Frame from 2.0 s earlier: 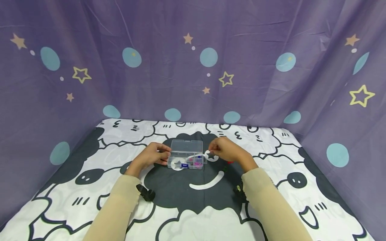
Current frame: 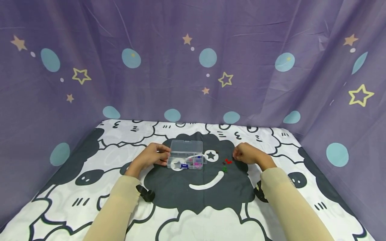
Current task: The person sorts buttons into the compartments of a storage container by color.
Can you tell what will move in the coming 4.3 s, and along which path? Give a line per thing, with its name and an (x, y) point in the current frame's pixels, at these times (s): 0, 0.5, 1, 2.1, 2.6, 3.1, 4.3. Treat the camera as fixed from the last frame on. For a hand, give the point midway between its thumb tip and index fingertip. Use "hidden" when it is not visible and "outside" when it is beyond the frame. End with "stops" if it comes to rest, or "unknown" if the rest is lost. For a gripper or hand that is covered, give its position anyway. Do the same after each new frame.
black button: (234, 159) (230, 155) (224, 152) (204, 153) (197, 156) (193, 159) hidden
right hand: (231, 159) (227, 156) (221, 153) (201, 153) (193, 156) (190, 159) (201, 154)

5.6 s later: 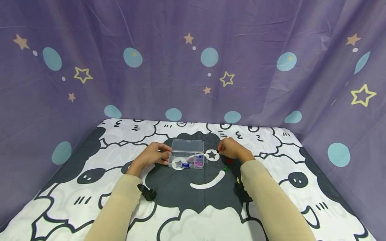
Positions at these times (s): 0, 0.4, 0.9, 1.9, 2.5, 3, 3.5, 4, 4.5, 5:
black button: (220, 155) (219, 155) (220, 153) (215, 152) (208, 154) (199, 155) (195, 159) (193, 161) hidden hidden
right hand: (214, 152) (214, 152) (215, 153) (212, 151) (204, 154) (196, 155) (191, 159) (190, 159) (197, 154) (209, 153)

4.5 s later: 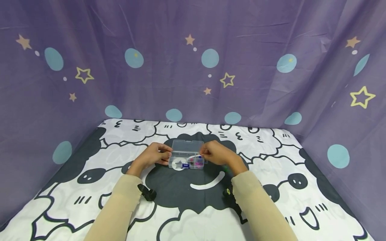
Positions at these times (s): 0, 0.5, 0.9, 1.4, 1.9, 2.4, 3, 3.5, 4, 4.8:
black button: hidden hidden hidden (225, 163) (225, 163) (225, 163) (225, 162) (223, 158) (219, 153) (204, 155)
right hand: (197, 155) (210, 154) (216, 156) (222, 163) (222, 164) (222, 165) (222, 164) (220, 158) (216, 154) (201, 155)

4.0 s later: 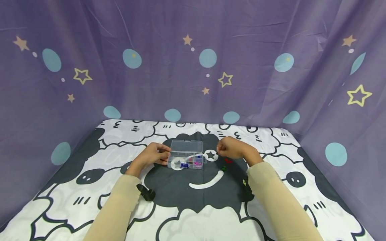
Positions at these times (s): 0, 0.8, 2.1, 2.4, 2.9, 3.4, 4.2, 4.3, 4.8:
black button: (218, 152) (202, 154) (195, 158) hidden hidden hidden hidden hidden hidden
right hand: (214, 153) (200, 155) (191, 158) (197, 158) (206, 157) (214, 155) (227, 159) stops

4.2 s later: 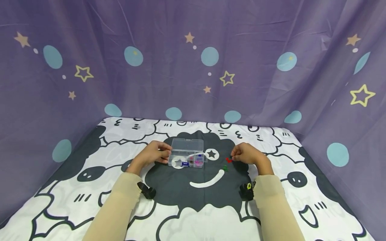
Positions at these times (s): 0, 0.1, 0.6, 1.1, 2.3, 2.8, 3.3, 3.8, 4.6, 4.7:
red button: (230, 161) (230, 161) (231, 161) (231, 160) (221, 154) (210, 152) (200, 151) (195, 152) (192, 157) (192, 157)
right hand: (228, 158) (228, 159) (228, 160) (228, 161) (218, 156) (207, 152) (197, 152) (192, 153) (198, 152) (200, 152)

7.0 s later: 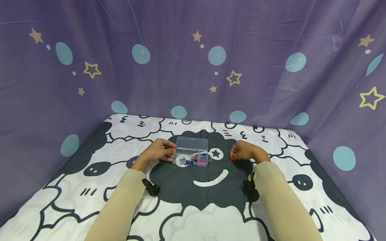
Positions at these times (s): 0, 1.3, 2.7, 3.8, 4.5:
red button: (232, 158) (221, 145) (199, 151) (195, 156) (195, 156)
right hand: (228, 158) (217, 147) (196, 150) (198, 152) (212, 154)

